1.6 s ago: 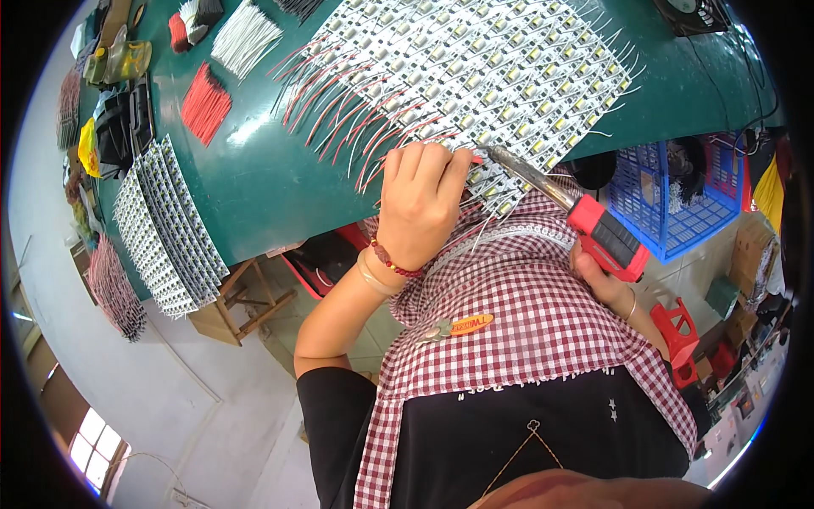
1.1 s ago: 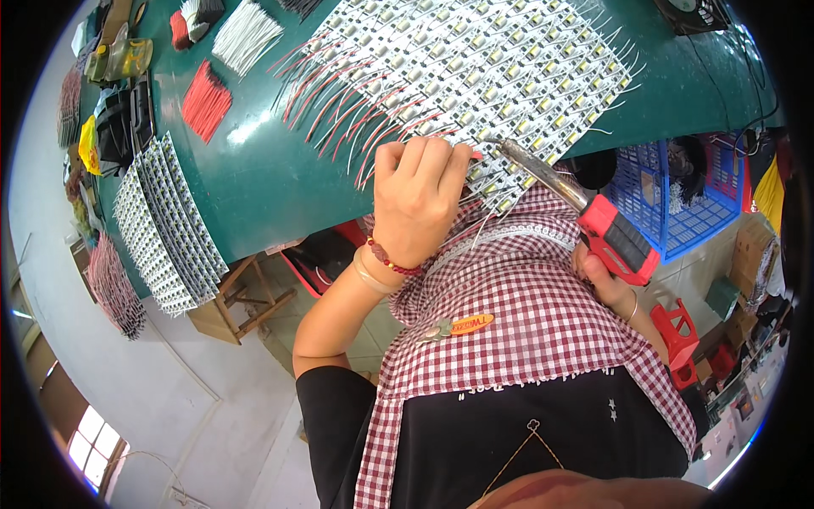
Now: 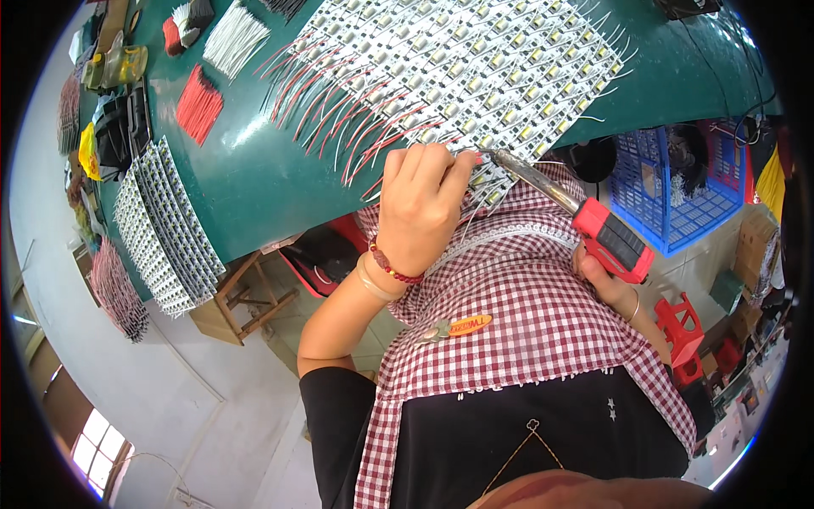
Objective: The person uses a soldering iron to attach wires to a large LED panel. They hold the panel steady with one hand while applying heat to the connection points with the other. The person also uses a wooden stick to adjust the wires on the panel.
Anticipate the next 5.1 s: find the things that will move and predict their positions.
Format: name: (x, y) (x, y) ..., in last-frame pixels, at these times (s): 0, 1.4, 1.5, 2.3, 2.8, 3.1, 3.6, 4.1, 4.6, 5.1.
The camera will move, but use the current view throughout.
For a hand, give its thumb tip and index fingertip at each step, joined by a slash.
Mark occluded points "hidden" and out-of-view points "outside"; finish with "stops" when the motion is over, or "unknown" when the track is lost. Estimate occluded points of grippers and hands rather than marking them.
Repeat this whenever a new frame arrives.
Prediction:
red soldering gun: (600, 229) (621, 234) (625, 236) (612, 244) (613, 244) (616, 243) (617, 247) (602, 242) (607, 240) (654, 168)
small bunch of red wires: (478, 158) (467, 161) (468, 169) (492, 170) (490, 169) (480, 172) hidden hidden hidden hidden
left hand: (452, 173)/(472, 155) (440, 168)/(454, 159) (441, 174)/(456, 165) (465, 187)/(488, 169) (469, 184)/(487, 169) (455, 182)/(475, 169) (467, 194)/(491, 179) (461, 185)/(484, 169) (459, 183)/(480, 168) (232, 151)/(230, 152)
right hand: (576, 263)/(577, 260) (594, 271)/(589, 277) (597, 272)/(591, 277) (583, 279)/(583, 278) (583, 282)/(583, 276) (587, 279)/(584, 276) (588, 281)/(588, 284) (576, 276)/(580, 272) (583, 274)/(580, 273) (642, 208)/(620, 176)

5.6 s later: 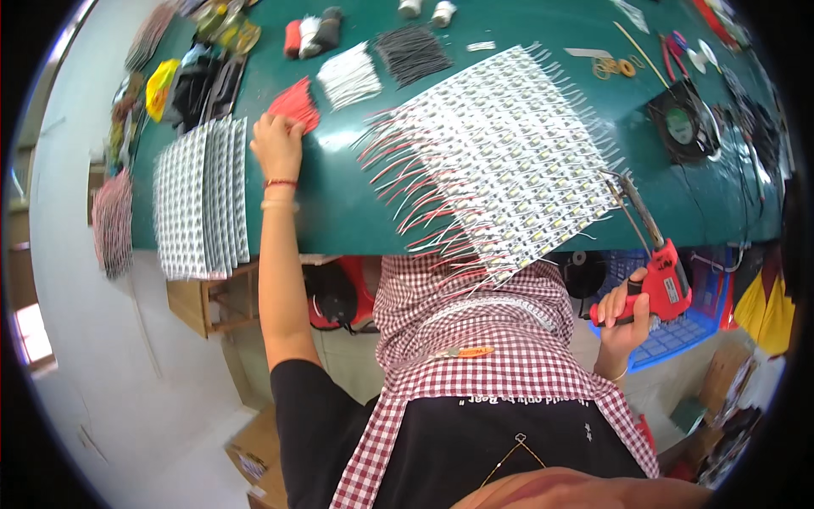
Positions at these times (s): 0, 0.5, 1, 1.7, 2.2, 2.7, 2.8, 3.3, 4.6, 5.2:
red soldering gun: (663, 270) (718, 283) (717, 306) (714, 249) (683, 214) (686, 215) (685, 214) (688, 216) hidden (686, 223)
wooden stick: (641, 53) (641, 53) (643, 67) (387, 24) (388, 40) (393, 48) (398, 51) (407, 55) (427, 71) (418, 70)
left hand: (299, 126)/(292, 128) (573, 58)/(572, 54) (630, 43)/(631, 42) (402, 28)/outside (398, 46)/(344, 8) (403, 53)/(349, 17) (406, 55)/(353, 18) (414, 63)/(365, 22) (431, 81)/(398, 37) (425, 77)/(373, 35)
right hand: (648, 295)/(634, 271) (699, 302)/(696, 268) (701, 317)/(701, 290) (699, 269)/(687, 237) (676, 237)/(658, 215) stops

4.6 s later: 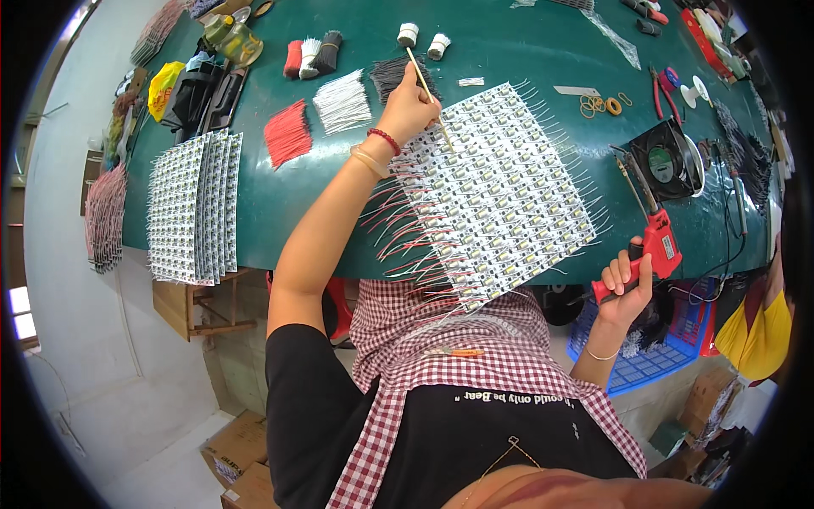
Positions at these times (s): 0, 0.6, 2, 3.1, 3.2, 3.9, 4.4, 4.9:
red soldering gun: hidden (658, 237) (659, 241) (640, 225) (640, 225) (639, 228) (643, 229) (645, 235)
wooden stick: (430, 98) (422, 97) (426, 107) (400, 121) (400, 124) (387, 111) (402, 110) (413, 113)
left hand: (435, 108)/(407, 63) (430, 104)/(385, 59) (430, 107)/(404, 69) (397, 116)/(373, 88) (394, 117)/(372, 92) (387, 107)/(370, 92) (402, 102)/(391, 91) (412, 102)/(403, 92)

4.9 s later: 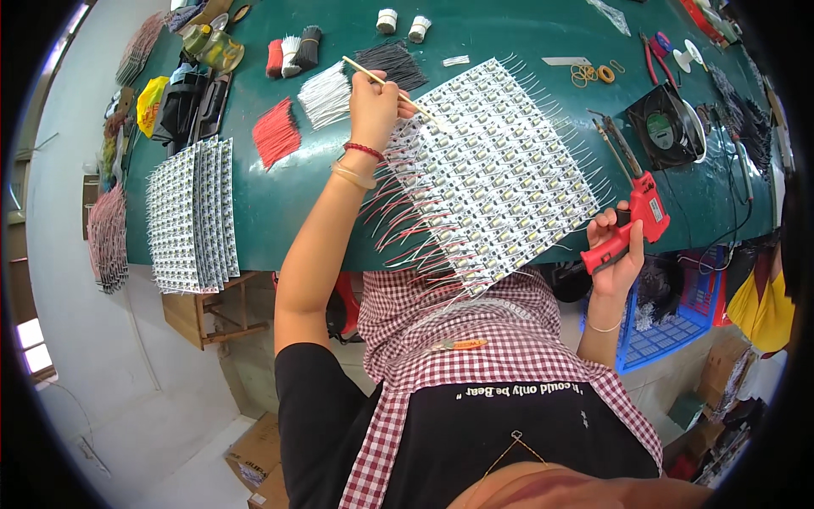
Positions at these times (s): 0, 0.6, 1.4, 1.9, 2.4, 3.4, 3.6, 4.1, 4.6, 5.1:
red soldering gun: (646, 201) (644, 200) (644, 202) (647, 205) (647, 207) (651, 209) (651, 210) (657, 215) stops
wooden stick: (396, 94) (407, 94) (432, 110) (432, 109) (436, 113) (431, 135) (420, 143) (430, 122) (445, 121) (444, 125)
left hand: (393, 83)/(383, 74) (405, 86)/(395, 75) (429, 99)/(414, 82) (428, 97)/(388, 61) (427, 94)/(398, 60) (419, 111)/(398, 76) (408, 114)/(394, 80) (419, 95)/(391, 62) (432, 96)/(402, 63) (430, 100)/(399, 69)
right hand: (641, 223)/(622, 203) (640, 223)/(622, 204) (640, 226)/(622, 208) (642, 228)/(624, 209) (643, 229)/(625, 210) (646, 233)/(629, 213) stops

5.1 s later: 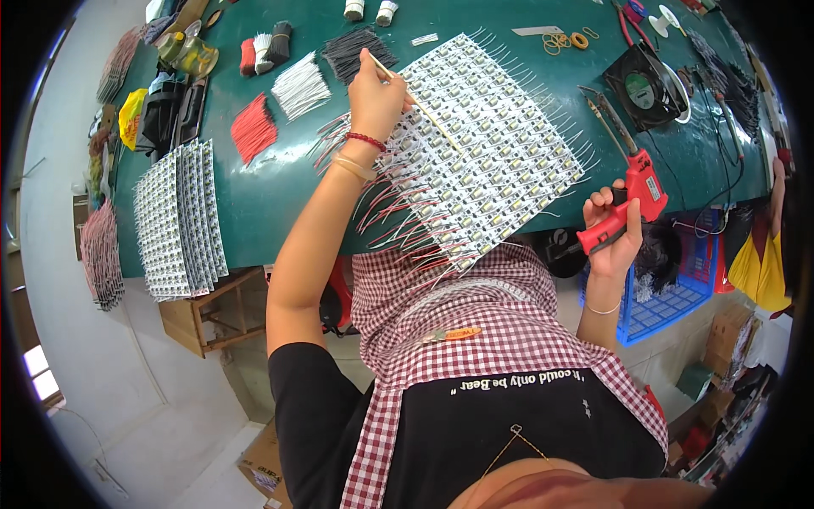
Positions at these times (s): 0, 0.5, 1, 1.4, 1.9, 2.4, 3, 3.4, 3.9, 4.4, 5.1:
wooden stick: (416, 103) (415, 102) (421, 104) (427, 110) (433, 119) (436, 121) (448, 134) (453, 141) (451, 146) (453, 152) (470, 174)
left hand: (399, 78)/(367, 52) (399, 75)/(371, 54) (407, 79)/(380, 54) (412, 83)/(378, 53) (418, 91)/(385, 59) (423, 95)/(389, 64) (436, 106)/(408, 76) (435, 105)/(424, 88) (427, 103)/(418, 91) (428, 111)/(425, 107) (426, 139)/(444, 142)

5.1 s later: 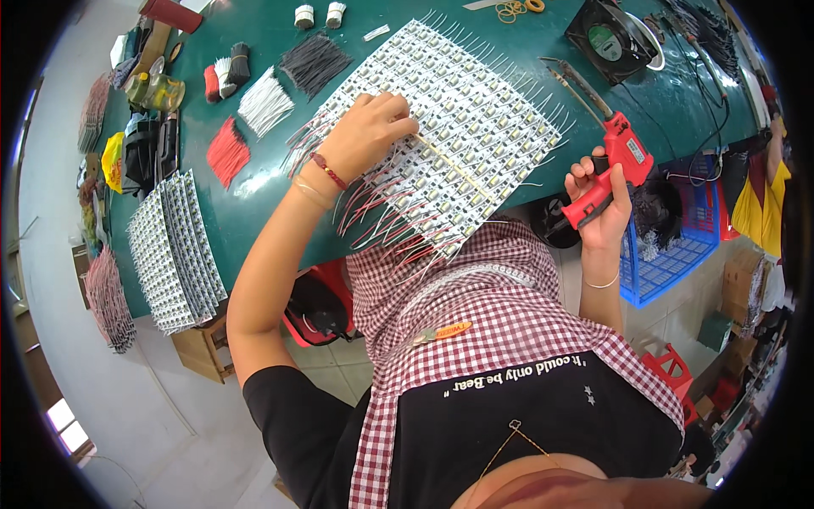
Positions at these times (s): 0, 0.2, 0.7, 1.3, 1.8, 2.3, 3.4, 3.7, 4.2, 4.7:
red soldering gun: (625, 143) (624, 143) (624, 146) (620, 146) (607, 142) (596, 138) (595, 134) (592, 133) stops
large LED panel with attached wires: (434, 126) (434, 126) (434, 126) (434, 126) (427, 139) stops
wooden stick: (445, 159) (445, 161) (436, 167) (436, 175) (418, 195) (417, 197) (417, 208) (407, 214) (493, 271) (474, 252)
left hand: (394, 132)/(413, 132) (392, 135)/(417, 136) (388, 145)/(410, 137) (389, 153)/(406, 142) (373, 163)/(393, 152) (376, 163)/(394, 156) (360, 178)/(398, 169) (338, 181)/(380, 175) (445, 260)/(453, 237) (421, 242)/(425, 237)
right hand: (620, 167)/(598, 151) (621, 168)/(597, 152) (622, 171)/(597, 155) (617, 171)/(593, 155) (603, 168)/(578, 154) (594, 162)/(567, 148) (593, 157)/(568, 145) (588, 157)/(564, 143) stops

